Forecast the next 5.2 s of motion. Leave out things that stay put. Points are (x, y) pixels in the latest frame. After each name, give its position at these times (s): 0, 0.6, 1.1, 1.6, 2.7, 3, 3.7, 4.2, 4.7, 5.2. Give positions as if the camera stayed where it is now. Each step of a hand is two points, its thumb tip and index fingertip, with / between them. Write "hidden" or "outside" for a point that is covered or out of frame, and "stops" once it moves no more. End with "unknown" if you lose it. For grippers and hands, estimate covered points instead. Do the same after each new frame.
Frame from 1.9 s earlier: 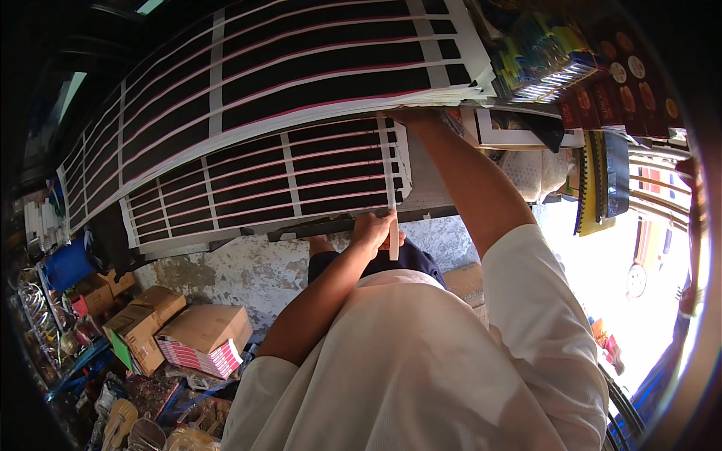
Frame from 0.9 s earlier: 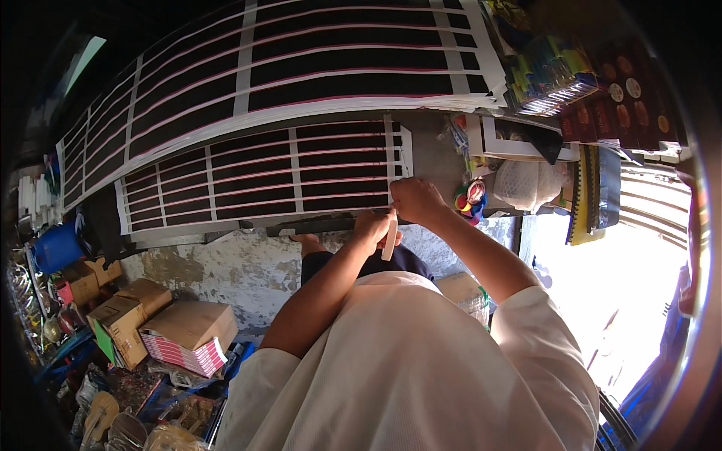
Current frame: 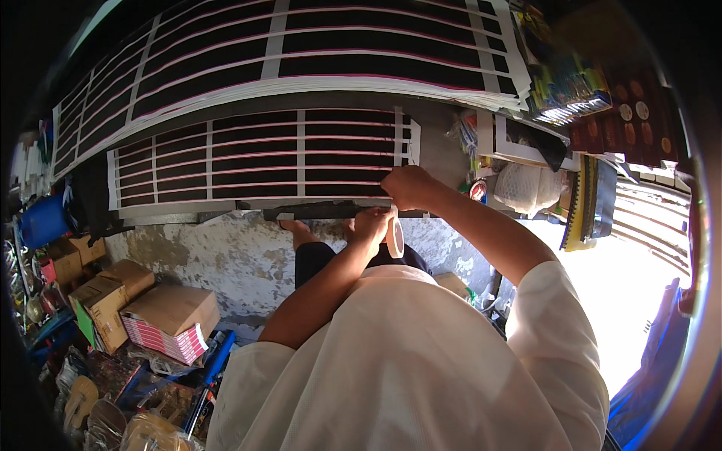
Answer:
roll of white tape: (395, 236) (397, 236) (391, 248) (368, 220) (34, 211) (42, 207) (85, 188) (36, 176) (45, 168) (45, 168)
left hand: (392, 207)/(392, 212) (396, 207)/(394, 210) (408, 228)/(401, 230) (368, 252)/(341, 178) (50, 215)/(40, 204) (57, 213)/(47, 203) (99, 200)/(93, 189) (49, 187)/(44, 175) (83, 198)/(73, 193) (263, 220)/(260, 201)
right hand: (403, 201)/(395, 196) (397, 205)/(390, 196) (402, 203)/(400, 194) (364, 243)/(367, 189) (286, 228)/(286, 201) (325, 249)/(331, 230) (352, 270)/(360, 259) (350, 277)/(358, 268) (359, 297)/(367, 292) (421, 213)/(425, 207)

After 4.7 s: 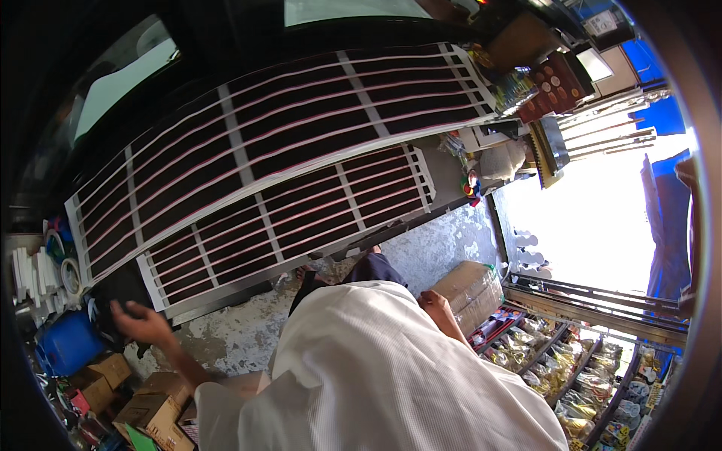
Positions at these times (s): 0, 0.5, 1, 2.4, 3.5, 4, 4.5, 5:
left hand: (127, 303)/(113, 301) (332, 264)/(323, 250) (352, 246)/(327, 227) stops
right hand: (419, 299)/(422, 294) (440, 213)/(440, 207) (417, 189)/(420, 183) (411, 178)/(413, 182) (412, 179)/(411, 177) (387, 145)/(386, 140) (384, 147)/(384, 146) (385, 152)/(385, 148)

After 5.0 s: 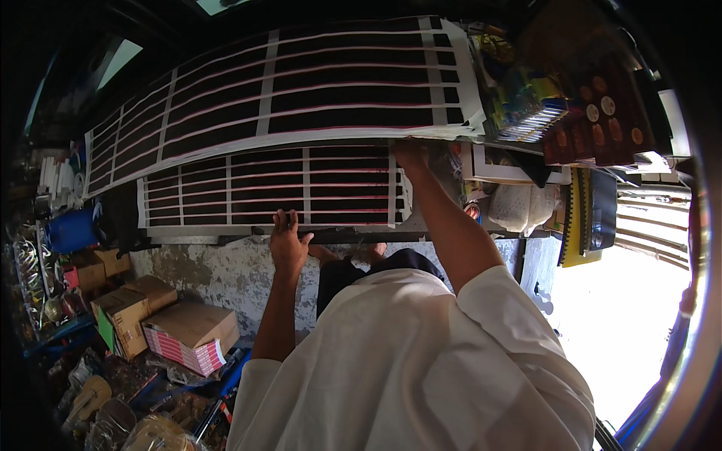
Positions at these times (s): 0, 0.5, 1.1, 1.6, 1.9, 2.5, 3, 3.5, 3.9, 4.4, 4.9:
left hand: (310, 236)/(293, 210) (311, 233)/(294, 211) (376, 227)/(379, 213) (375, 227)/(378, 215) (375, 227)/(379, 214) (377, 226)/(383, 215) (360, 221)/(362, 210) (314, 224)/(314, 213) (319, 225)/(323, 214) (346, 224)/(348, 214) (358, 223)/(359, 213)
right hand: (393, 148)/(398, 144) (410, 177)/(413, 164) (405, 225)/(402, 212) stops

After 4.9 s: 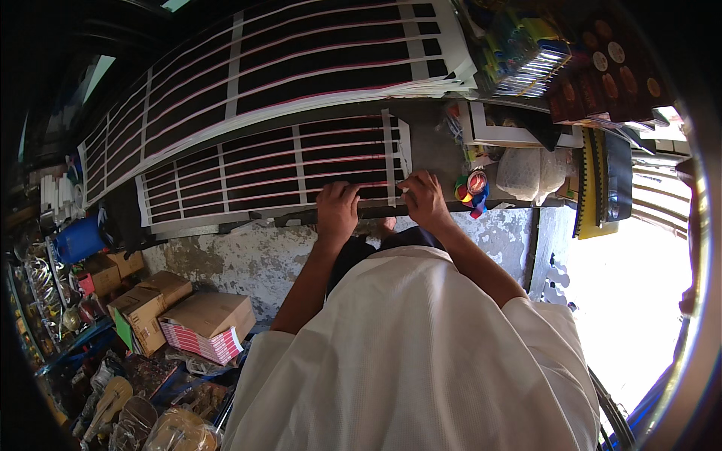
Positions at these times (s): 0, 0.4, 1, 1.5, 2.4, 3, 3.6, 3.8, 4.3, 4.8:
left hand: (357, 198)/(357, 187) (378, 197)/(382, 191) (381, 194)/(384, 188) (382, 192)/(384, 186) (382, 194)/(382, 192) stops
right hand: (408, 195)/(402, 185) (408, 195)/(403, 184) (406, 195)/(403, 185) (408, 194)/(402, 186) (402, 207)/(396, 202) (399, 201)/(398, 195) (402, 194)/(401, 190) (402, 199)/(399, 195) (409, 193)/(406, 179) (389, 112)/(393, 99)

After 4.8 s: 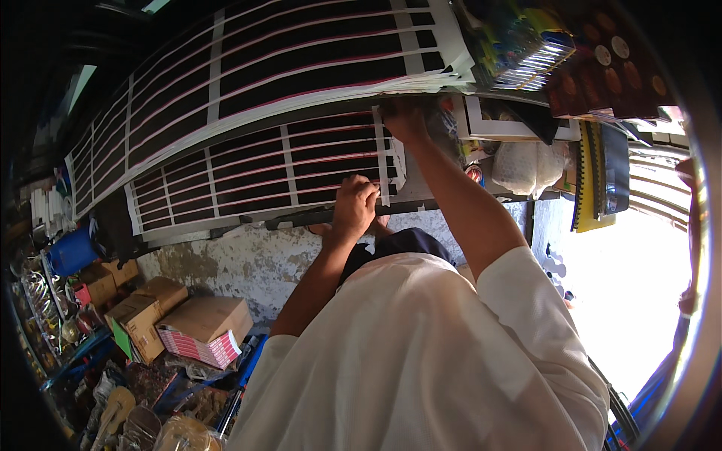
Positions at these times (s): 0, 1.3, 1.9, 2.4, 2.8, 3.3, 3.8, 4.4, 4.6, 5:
right hand: (379, 107)/(384, 94) (393, 155)/(391, 145) (405, 194)/(411, 179) (395, 193)/(393, 184) (396, 193)/(394, 184) (400, 191)/(396, 186) (400, 192)/(397, 185) (398, 192)/(398, 174) stops

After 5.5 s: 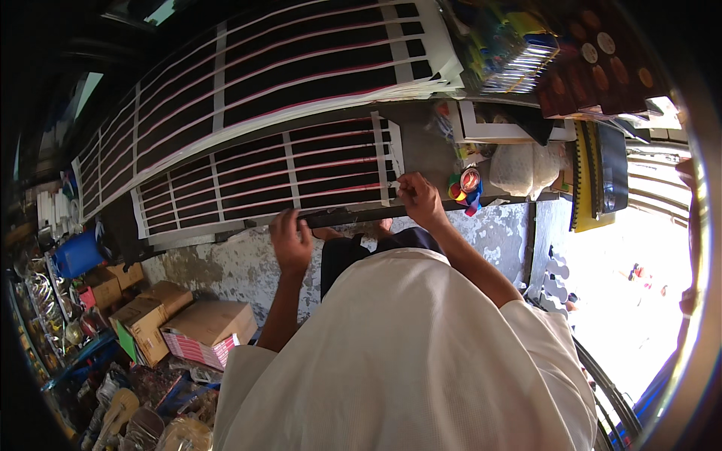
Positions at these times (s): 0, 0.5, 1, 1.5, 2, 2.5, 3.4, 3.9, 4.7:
left hand: (306, 221)/(300, 209) (295, 206)/(287, 195) (297, 206)/(289, 195) (296, 206)/(289, 194) (296, 206)/(290, 195) (296, 206)/(289, 194) (335, 205)/(328, 188) (372, 193)/(372, 182) (371, 189)/(373, 181)
right hand: (402, 192)/(402, 180) (401, 182)/(404, 170) (395, 180)/(399, 170) (393, 176)/(399, 167) (397, 176)/(401, 164) (397, 176)/(401, 165) (398, 179)/(395, 171) (400, 180)/(395, 172) (400, 184)/(396, 175)

